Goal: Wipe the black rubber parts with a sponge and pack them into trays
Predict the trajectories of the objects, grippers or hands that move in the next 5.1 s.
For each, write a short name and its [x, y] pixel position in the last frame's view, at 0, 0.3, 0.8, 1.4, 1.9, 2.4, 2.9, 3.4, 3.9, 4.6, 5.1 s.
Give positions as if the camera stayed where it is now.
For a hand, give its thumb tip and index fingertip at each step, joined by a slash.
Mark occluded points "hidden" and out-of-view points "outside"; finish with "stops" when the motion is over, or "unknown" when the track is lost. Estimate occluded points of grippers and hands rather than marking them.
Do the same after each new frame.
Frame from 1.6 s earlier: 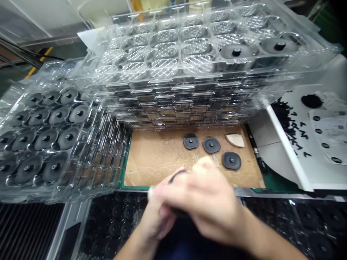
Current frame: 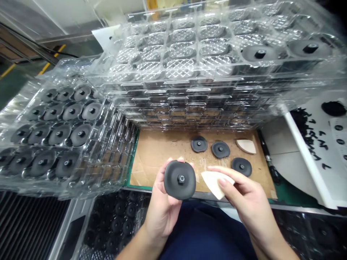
black oval rubber part: [180, 180] [188, 185] [188, 183] [189, 189] [189, 195] [189, 201] [181, 184] [177, 187] [177, 191] [168, 198] [166, 203]
cream wedge-shaped sponge: [216, 183] [187, 187] [202, 192] [215, 180] [190, 180] [197, 176] [202, 174] [172, 174] [215, 169] [207, 178] [151, 184]
left hand: [181, 196]/[171, 162] [187, 197]/[181, 164] [183, 199]/[182, 165] [178, 194]/[193, 169] unknown
right hand: [217, 177]/[208, 171] [205, 194]/[191, 179] [209, 192]/[195, 186] [217, 177]/[210, 172] [206, 195]/[184, 194] [198, 190]/[178, 193] [203, 173]/[197, 169] [186, 189]/[172, 181] [218, 169]/[210, 163] [206, 181]/[199, 172] [167, 191]/[151, 189]

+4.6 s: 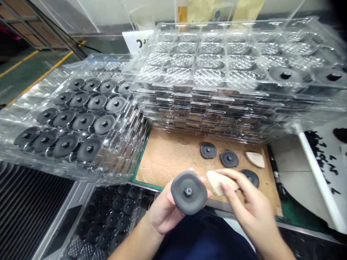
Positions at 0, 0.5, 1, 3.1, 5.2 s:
black oval rubber part: [189, 192] [184, 197] [163, 180] hidden hidden
cream wedge-shaped sponge: [219, 182] [169, 178] [187, 166] stops
left hand: [180, 196]/[195, 171] [181, 198]/[195, 176] [148, 183]/[169, 168] outside [194, 205]/[207, 196]
right hand: [220, 184]/[214, 174] [193, 184]/[174, 181] [188, 166]/[183, 161] [183, 191]/[190, 197] [203, 220]/[191, 190]

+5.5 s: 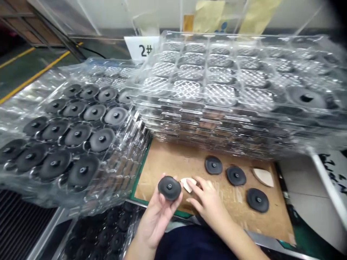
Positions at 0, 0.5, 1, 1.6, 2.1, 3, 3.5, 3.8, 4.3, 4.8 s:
black oval rubber part: [170, 188] [166, 181] [193, 201] [230, 208] [222, 197] [197, 185] [208, 196] [221, 206] [215, 204] [215, 211]
cream wedge-shaped sponge: [188, 184] [183, 198] [189, 191] [242, 219] [237, 218] [220, 183] [202, 196] [251, 228] [220, 230] [228, 236]
left hand: [161, 191]/[164, 174] [156, 184]/[161, 170] [197, 198]/[196, 181] [242, 225]/[222, 184] [230, 203]/[211, 172] [195, 191]/[191, 170] [214, 211]/[202, 179] [228, 223]/[211, 183] [216, 213]/[204, 178] [231, 220]/[212, 185]
right hand: [191, 192]/[186, 179] [184, 195]/[181, 195] [198, 199]/[186, 198] [255, 226]/[243, 221] [266, 222]/[249, 214] [224, 182]/[216, 175] [223, 219]/[209, 212] [250, 229]/[241, 221] [227, 225]/[220, 225] [241, 230]/[220, 220]

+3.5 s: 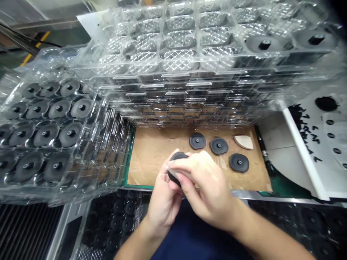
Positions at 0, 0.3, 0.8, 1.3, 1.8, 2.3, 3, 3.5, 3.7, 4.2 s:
black oval rubber part: [178, 168] [186, 172] [185, 173] [187, 179] [200, 189] [190, 196] [178, 175] [181, 176] [182, 177] [189, 186]
cream wedge-shaped sponge: [175, 169] [224, 188] [209, 198] [212, 202] [218, 184] hidden hidden [194, 158] [194, 165] [190, 172]
left hand: [180, 178]/[175, 154] [189, 184]/[179, 155] [180, 179]/[179, 154] [199, 183]/[187, 159] [198, 200]/[195, 167] [183, 195]/[194, 172] [164, 181]/[180, 160] [169, 178]/[180, 159] [171, 180]/[179, 162] [185, 183]/[185, 161]
right hand: [185, 183]/[173, 179] [215, 187]/[206, 181] [210, 191]/[204, 193] [200, 187]/[183, 184] [221, 187]/[205, 181] [191, 178]/[174, 178] [195, 174]/[191, 164] [196, 160]/[191, 155] [194, 169]/[188, 165] [202, 174]/[191, 164]

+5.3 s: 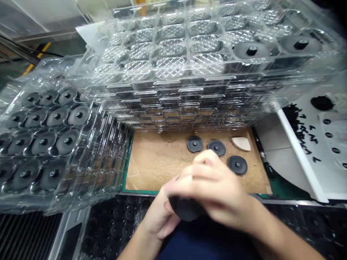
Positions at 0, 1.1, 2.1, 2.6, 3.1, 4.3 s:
black oval rubber part: [187, 204] [180, 180] [175, 183] [181, 190] [179, 179] [180, 197]
cream wedge-shaped sponge: hidden [183, 198] hidden hidden [180, 163] [174, 182]
left hand: [189, 199]/[192, 178] [181, 189]/[180, 161] [162, 190]/[178, 166] [176, 193]/[189, 176] [170, 181]/[176, 168] [171, 199]/[185, 169]
right hand: [189, 183]/[171, 187] [186, 196]/[171, 192] [197, 174]/[191, 170] [182, 176]/[168, 180] [188, 165]/[174, 168] [190, 185]/[173, 187]

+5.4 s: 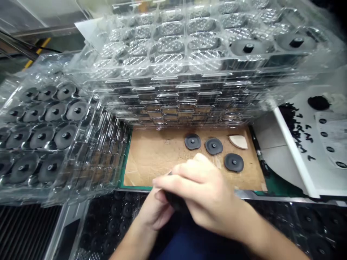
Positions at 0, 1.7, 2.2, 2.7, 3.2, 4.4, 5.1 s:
black oval rubber part: hidden hidden [159, 198] [189, 207] [201, 221] [3, 113] hidden
cream wedge-shaped sponge: hidden [169, 173] [175, 165] [171, 168] stops
right hand: [183, 185]/[164, 186] [182, 179]/[165, 186] [183, 165]/[177, 162] [217, 196]/[209, 189] [210, 229]/[199, 212] unknown

